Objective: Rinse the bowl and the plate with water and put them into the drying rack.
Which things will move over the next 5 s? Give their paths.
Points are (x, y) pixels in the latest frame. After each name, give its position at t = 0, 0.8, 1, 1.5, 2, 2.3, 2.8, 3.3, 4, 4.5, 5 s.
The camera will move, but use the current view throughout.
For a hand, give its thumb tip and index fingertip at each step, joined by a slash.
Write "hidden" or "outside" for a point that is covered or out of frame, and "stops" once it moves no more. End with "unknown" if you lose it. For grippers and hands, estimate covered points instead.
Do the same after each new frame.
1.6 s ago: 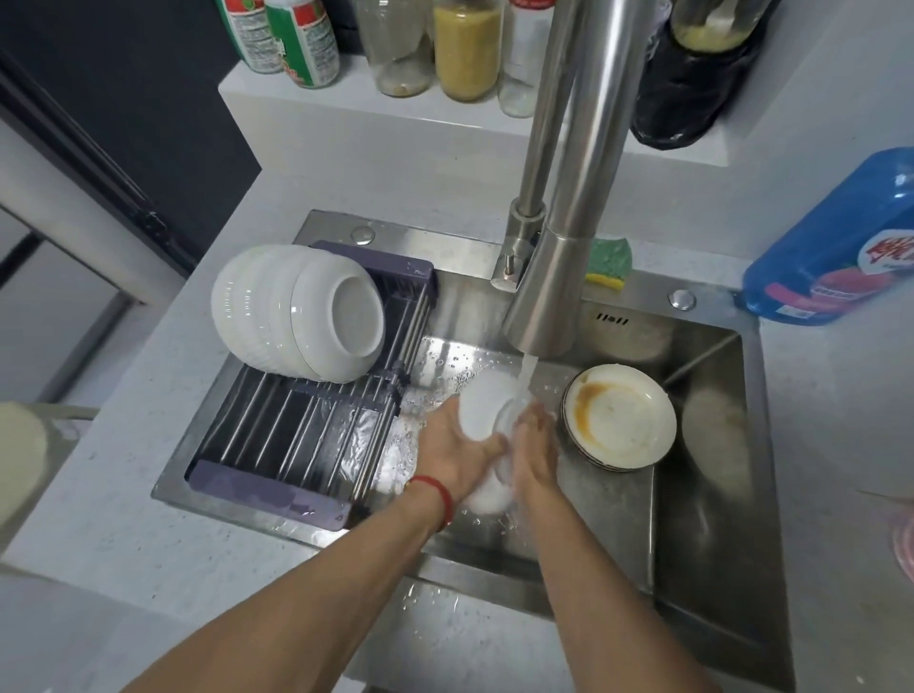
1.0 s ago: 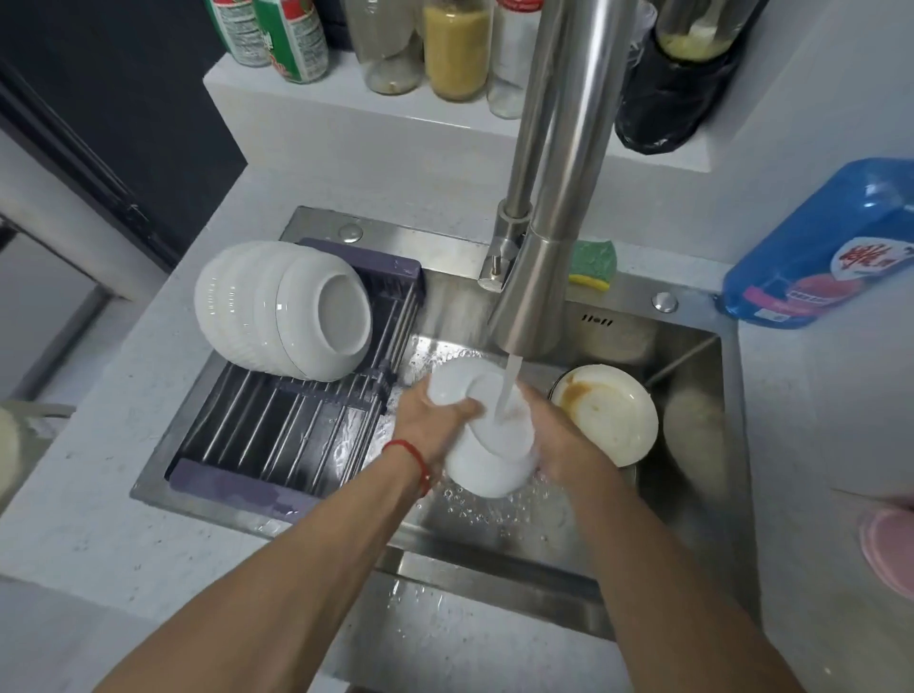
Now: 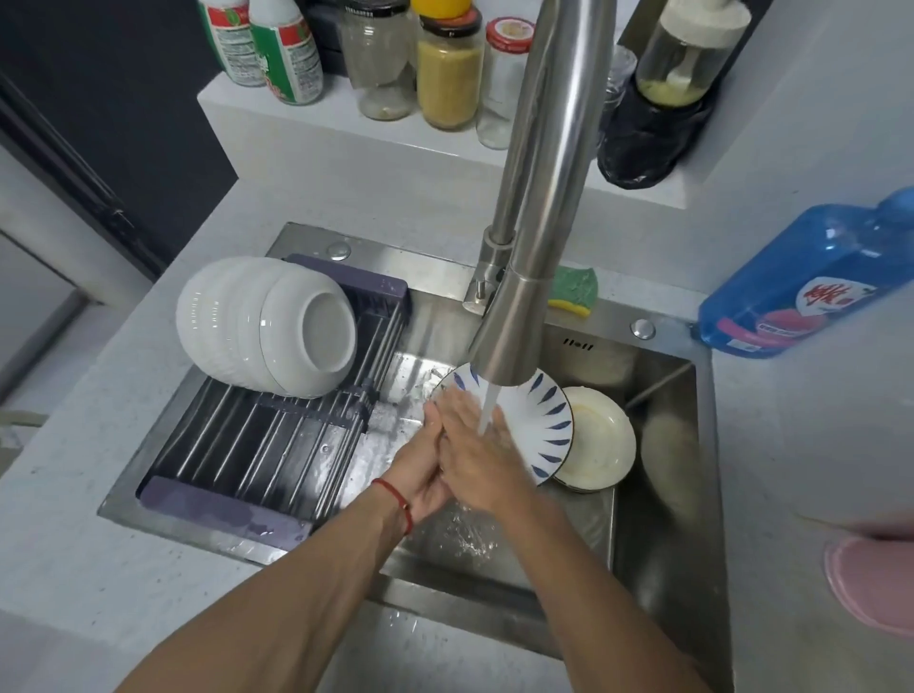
small white bowl with blue stripes: (507, 424) (488, 426) (458, 420) (504, 425) (482, 457) (479, 448) (473, 449) (469, 439) (322, 311) (329, 327) (324, 325)
left hand: (435, 404)/(472, 414) (419, 397)/(462, 410) (396, 384)/(440, 410) (498, 396)/(467, 378) (489, 449)/(463, 418) (494, 449)/(484, 427) (481, 452)/(463, 413) (443, 423)/(443, 419) (326, 316)/(288, 296) (341, 326)/(299, 291) (328, 394)/(330, 354)
right hand: (443, 435)/(436, 388) (442, 423)/(455, 378) (455, 494)/(438, 448) (489, 472)/(484, 476) (525, 425)/(511, 432) (473, 390)/(488, 393) (527, 385)/(507, 409) (531, 409)/(517, 421) (505, 429)/(483, 438) (591, 496)/(588, 494) (593, 468)/(604, 473)

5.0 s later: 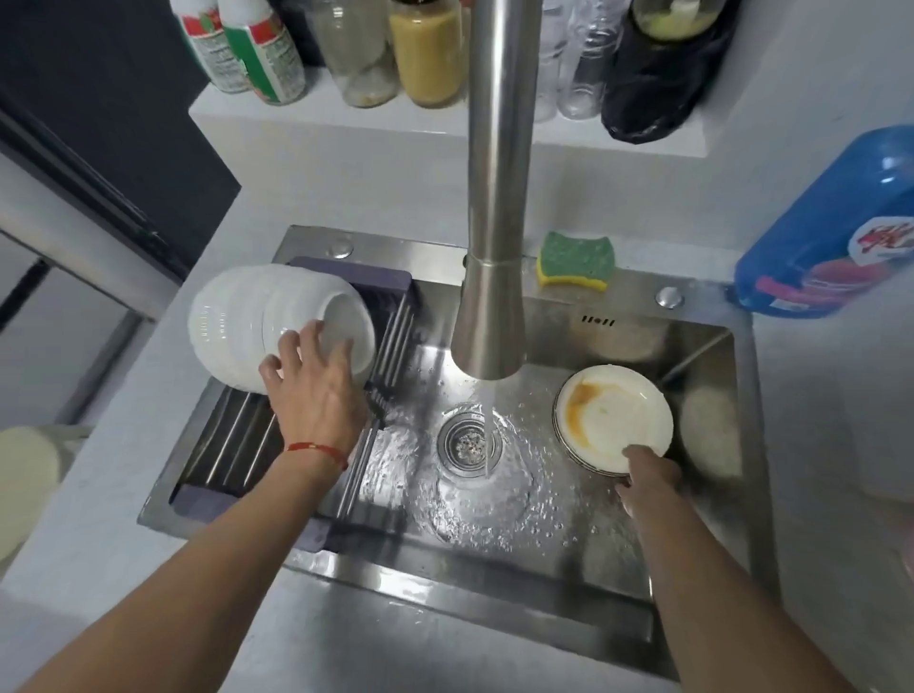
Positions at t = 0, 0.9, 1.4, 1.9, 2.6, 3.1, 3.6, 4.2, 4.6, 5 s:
white ribbed plate with dark rim: (615, 417) (499, 439) (480, 430) (481, 433) (469, 416) (489, 440) (486, 458) (493, 439) (472, 435) (513, 434)
left hand: (338, 395)/(336, 355) (452, 397)/(471, 424) (410, 388)/(445, 410) (420, 392)/(443, 410) (491, 375)/(463, 386) (473, 406)/(451, 424) (503, 447)/(493, 418) (466, 384)/(459, 388) (475, 382)/(489, 410) (443, 398)/(483, 407)
right hand: (623, 451)/(637, 455) (563, 480)/(566, 466) (443, 480)/(433, 438) (489, 477)/(477, 438) (495, 466)/(487, 458) (544, 454)/(532, 442) (475, 389)/(489, 394) (548, 408)/(534, 406) (468, 459)/(463, 437) (475, 425)/(492, 379)

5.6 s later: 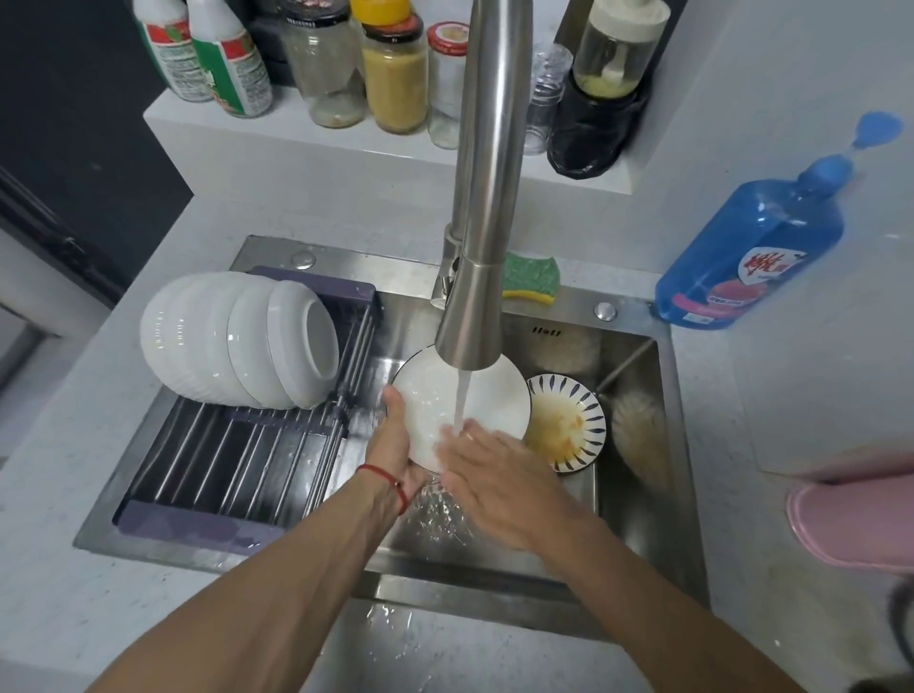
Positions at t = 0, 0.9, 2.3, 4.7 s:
white ribbed plate with dark rim: (460, 409) (450, 412) (453, 439) (224, 490)
left hand: (396, 382)/(438, 408) (459, 378)/(439, 381) (447, 426)/(415, 411) (413, 483)/(418, 472)
right hand: (444, 465)/(431, 439) (457, 460)/(443, 460) (482, 382)/(480, 410) (566, 460)/(565, 449)

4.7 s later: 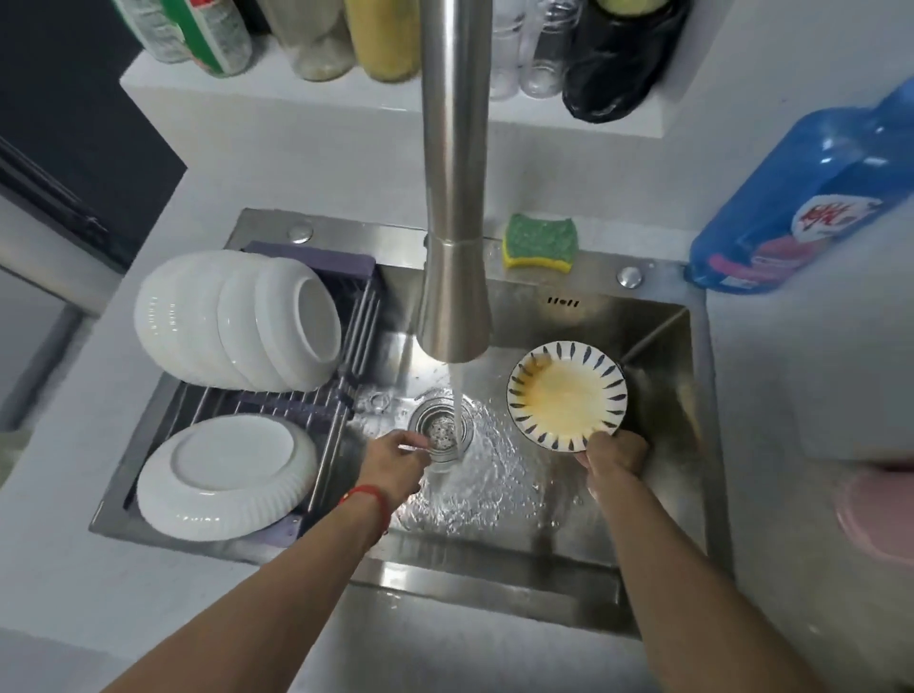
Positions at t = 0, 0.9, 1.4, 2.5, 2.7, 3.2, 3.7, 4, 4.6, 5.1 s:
white plate with blue stripes: (567, 396) (449, 410) (439, 416) (466, 426) (457, 439) (454, 438) (469, 418) (451, 413) (474, 410) (477, 405)
left hand: (422, 464)/(426, 453) (388, 398)/(419, 409) (381, 397)/(405, 408) (450, 396)/(438, 412) (460, 438)/(438, 406) (473, 430)/(460, 401) (449, 375)/(431, 372) (428, 372)/(449, 394) (409, 379)/(460, 391) (409, 368)/(453, 392)
right hand: (585, 438)/(585, 427) (415, 472)/(404, 429) (456, 469)/(450, 421) (520, 428)/(511, 422) (490, 397)/(504, 403) (438, 370)/(456, 370) (498, 401)/(493, 394) (436, 456)/(439, 444) (467, 418)/(472, 385) (451, 403)/(459, 365)

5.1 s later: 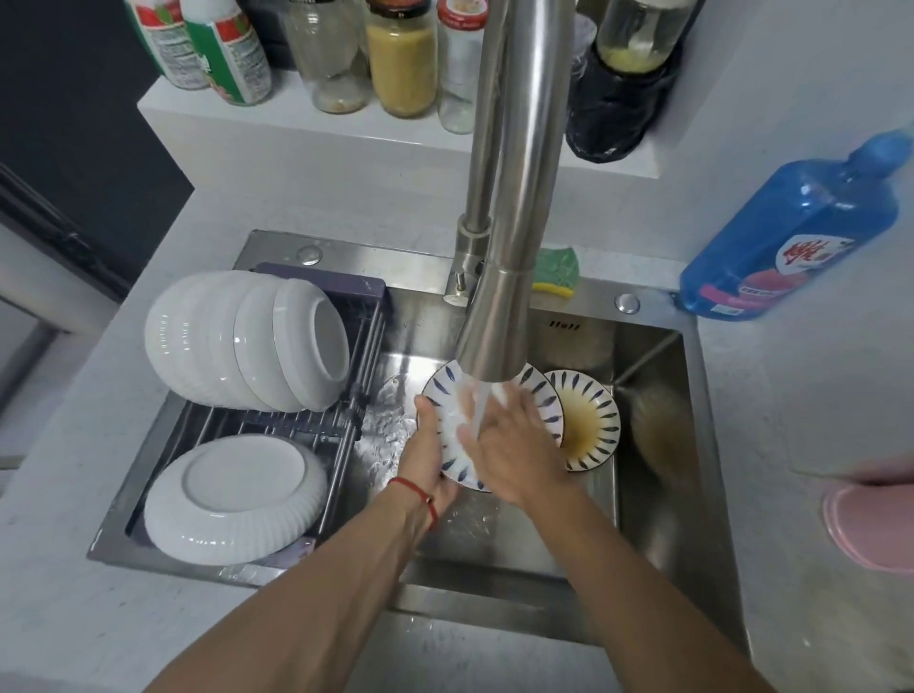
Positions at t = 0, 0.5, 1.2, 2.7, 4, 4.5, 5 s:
white plate with blue stripes: (490, 424) (461, 419) (471, 448) (438, 435) (237, 483) stops
white dish with blue stripes: (578, 420) (578, 420) (578, 420) (578, 420) (578, 420) (567, 420) (489, 439)
left hand: (422, 389)/(460, 413) (463, 374)/(447, 397) (490, 450)/(450, 422) (421, 434)/(409, 409) (459, 501)/(477, 491) (498, 492)/(507, 488) (430, 399)/(457, 426)
right hand: (464, 423)/(468, 386) (474, 466)/(457, 454) (504, 392)/(502, 406) (500, 419)/(485, 432) (519, 469)/(514, 472) (579, 464)/(584, 458) (539, 476)/(528, 470)

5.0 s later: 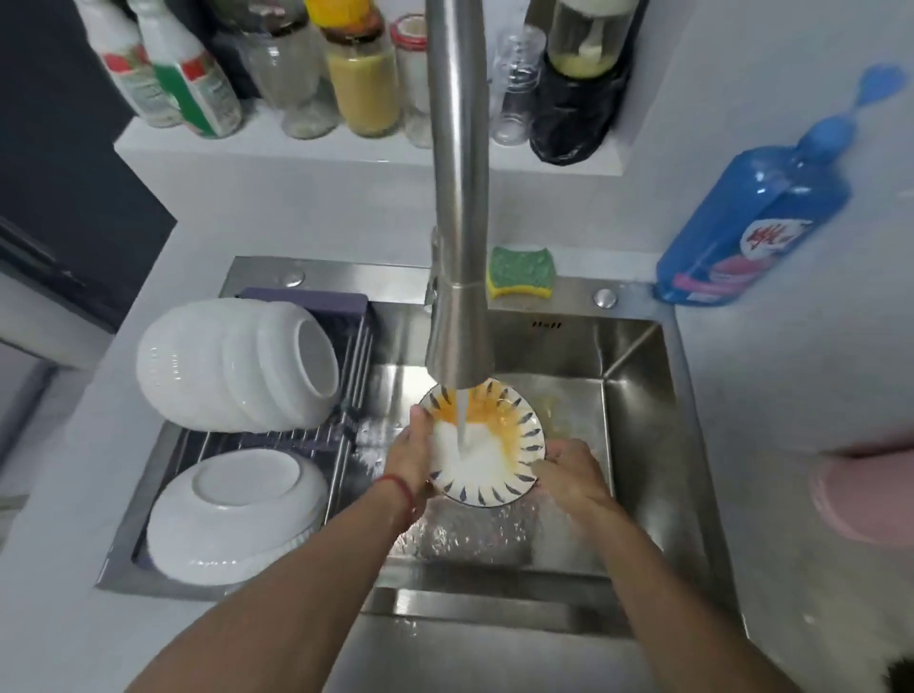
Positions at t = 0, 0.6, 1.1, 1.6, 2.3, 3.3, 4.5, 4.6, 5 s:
white dish with blue stripes: (480, 442) (461, 438) (476, 431) (493, 440) (472, 474) (470, 421) (457, 403) (463, 410) (482, 432)
left hand: (419, 407)/(448, 431) (396, 402)/(420, 423) (404, 388)/(439, 425) (460, 393)/(446, 419) (463, 448)/(455, 422) (406, 393)/(446, 413) (447, 442)/(448, 411) (464, 416)/(458, 408) (454, 395)/(437, 411)
right hand: (532, 475)/(521, 469) (474, 484)/(469, 439) (518, 501)/(477, 456) (513, 445)/(505, 437) (439, 396)/(442, 399) (451, 458)/(468, 452) (508, 467)/(459, 424) (481, 471)/(453, 431) (500, 439)/(493, 424)

